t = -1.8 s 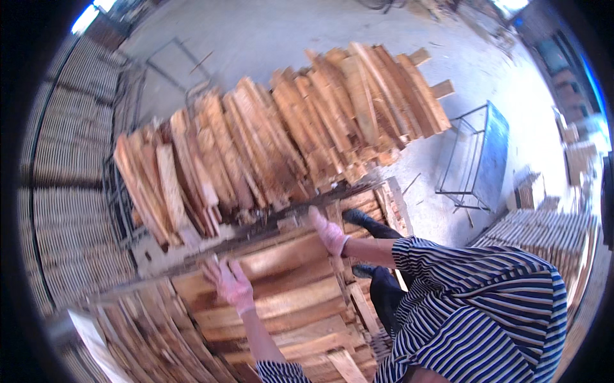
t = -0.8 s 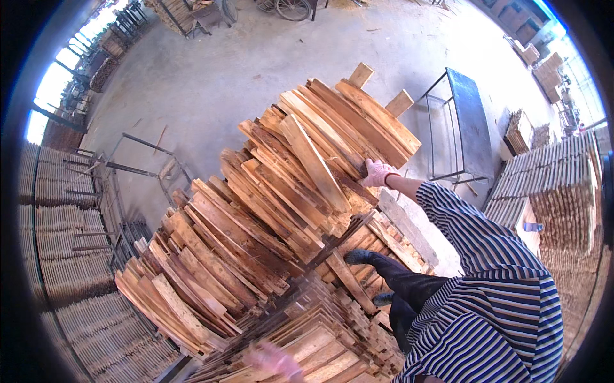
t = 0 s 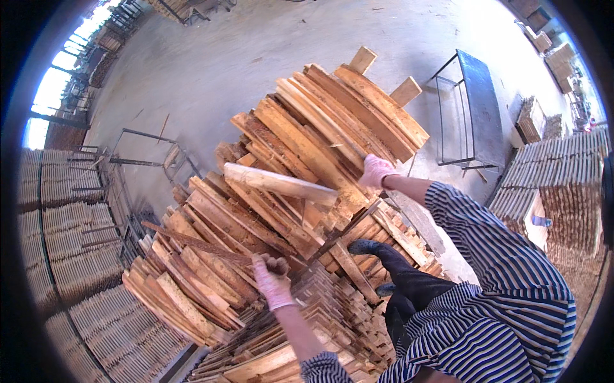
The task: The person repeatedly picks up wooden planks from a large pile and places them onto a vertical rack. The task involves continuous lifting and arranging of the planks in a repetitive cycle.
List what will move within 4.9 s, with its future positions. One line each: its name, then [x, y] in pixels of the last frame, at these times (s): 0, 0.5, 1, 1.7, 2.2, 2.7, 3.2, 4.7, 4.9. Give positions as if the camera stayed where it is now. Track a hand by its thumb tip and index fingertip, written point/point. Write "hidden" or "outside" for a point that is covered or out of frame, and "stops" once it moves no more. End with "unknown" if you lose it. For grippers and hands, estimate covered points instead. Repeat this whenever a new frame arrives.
bundle of wooden planks: [211, 248] [340, 208] [307, 255] [294, 305] [280, 311] outside outside outside outside
brown wooden plank: hidden hidden [304, 130] [296, 148] [288, 279] outside outside outside outside
tan wooden plank: hidden hidden hidden hidden hidden hidden outside [357, 375] [359, 365]
left hand: [257, 255]/[267, 256] [324, 235]/[348, 220] [324, 281]/[331, 269] [320, 329]/[323, 320] [309, 350]/[313, 338] outside outside outside outside
right hand: [365, 180]/[372, 169] [382, 280]/[373, 263] [351, 189]/[354, 162] [350, 195]/[349, 161] [399, 330]/[369, 294] outside outside [365, 370]/[353, 381] [369, 357]/[355, 375]

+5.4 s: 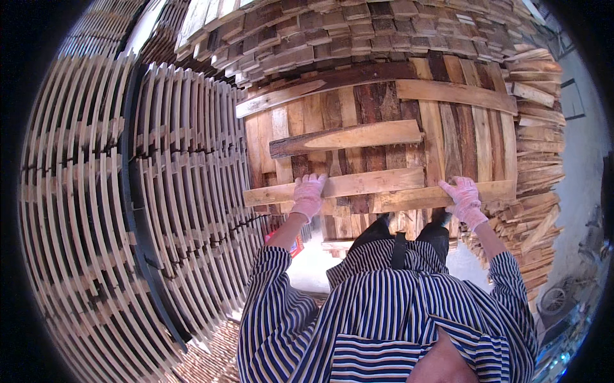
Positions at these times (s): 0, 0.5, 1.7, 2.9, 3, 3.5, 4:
bundle of wooden planks: [345, 137] [345, 137] [343, 130] [309, 121] [314, 131] hidden hidden
tan wooden plank: [446, 195] [459, 192] [453, 191] [460, 188] stops
left hand: [322, 201]/[322, 176] [343, 177]/[337, 143] [340, 151]/[335, 118] [323, 135]/[297, 124] [334, 135]/[309, 134] [284, 144]/[258, 142] [266, 141]/[242, 131]
right hand: [450, 211]/[442, 182] [449, 188]/[448, 161] [452, 204]/[443, 180] [463, 203]/[458, 177] [464, 203]/[459, 177] [464, 203]/[460, 177] [348, 171]/[358, 139]

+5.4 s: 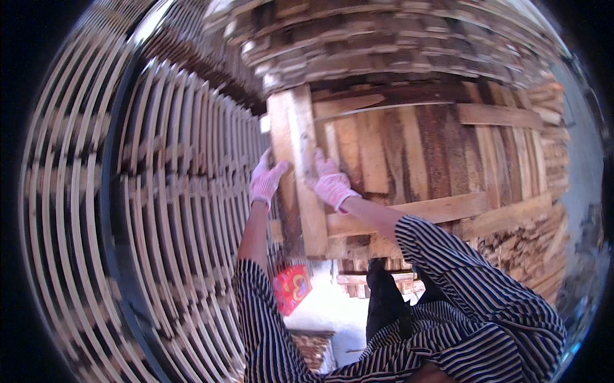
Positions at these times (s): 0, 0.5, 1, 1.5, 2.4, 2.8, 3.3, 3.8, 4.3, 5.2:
bundle of wooden planks: hidden hidden hidden hidden [549, 272] [564, 274] [552, 279] [560, 218] [486, 162] [374, 168]
left hand: [288, 160]/[273, 148] [302, 161]/[290, 152] [414, 183]/[398, 157] unknown
right hand: [306, 181]/[321, 148] [318, 240]/[313, 212] [479, 290]/[479, 289] [485, 289]/[482, 291] [531, 284]/[538, 287] [554, 283]/[555, 282] [559, 298]/[551, 291] [556, 248]/[569, 240] [506, 174]/[519, 148] [360, 181]/[376, 147]

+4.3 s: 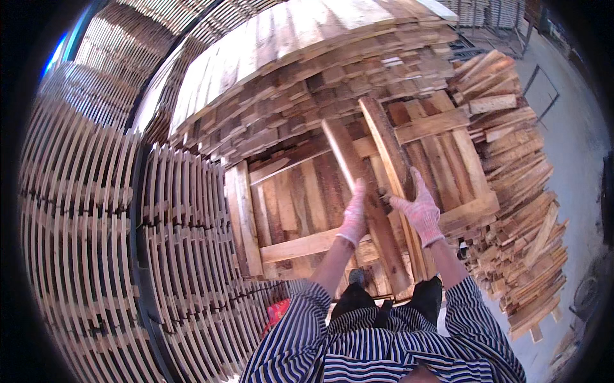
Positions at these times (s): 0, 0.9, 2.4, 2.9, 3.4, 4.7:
bundle of wooden planks: [384, 191] [291, 213] [262, 226] stops
golden wooden plank: hidden [370, 179] [368, 153] [286, 212] hidden hidden
left hand: [359, 179]/[376, 184] [257, 207]/[265, 205] [236, 217]/[240, 222] [252, 207]/[250, 201] [351, 237]/[352, 216] [549, 245]/[548, 235]
right hand: [396, 200]/[419, 168] [276, 223]/[289, 198] [369, 183]/[381, 161] [270, 214]/[282, 195] [485, 267]/[495, 267] [546, 270]/[534, 259]

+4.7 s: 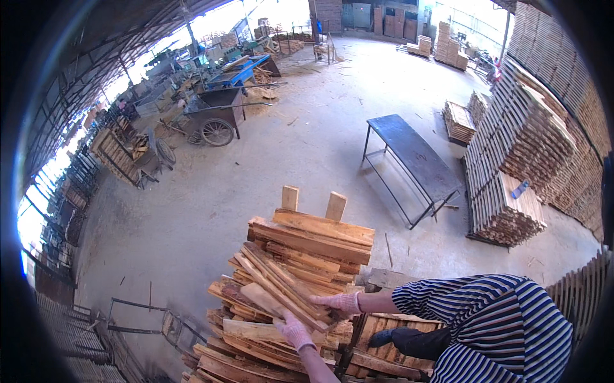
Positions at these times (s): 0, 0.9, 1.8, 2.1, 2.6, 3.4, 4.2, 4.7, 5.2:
bundle of wooden planks: [283, 285] [424, 377] hidden hidden hidden hidden hidden hidden hidden
bundle of wooden planks: hidden hidden hidden hidden hidden hidden [292, 264] [288, 253] [310, 264]
left hand: [279, 314]/[269, 317] outside/[355, 356] unknown
right hand: [306, 298]/[307, 312] [463, 358]/[447, 347] unknown

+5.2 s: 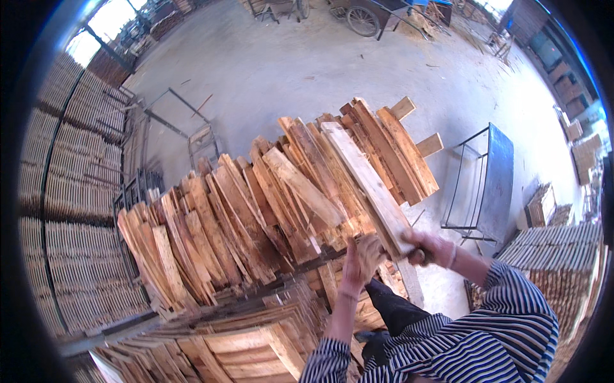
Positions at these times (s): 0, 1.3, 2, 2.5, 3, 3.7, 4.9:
pale wooden plank: [302, 187] [302, 187] [302, 187] [302, 187] [302, 187] [302, 187] [291, 180]
bundle of wooden planks: [366, 190] outside outside outside outside hidden hidden
bundle of brown planks: [400, 151] [400, 151] [400, 151] [400, 151] [400, 151] [400, 151] [380, 142]
left hand: [341, 241]/[370, 237] outside outside outside outside [362, 337]/[359, 327] [332, 197]/[297, 198]
right hand: [397, 240]/[397, 250] outside outside outside outside [407, 200]/[422, 187] [401, 188]/[412, 174]

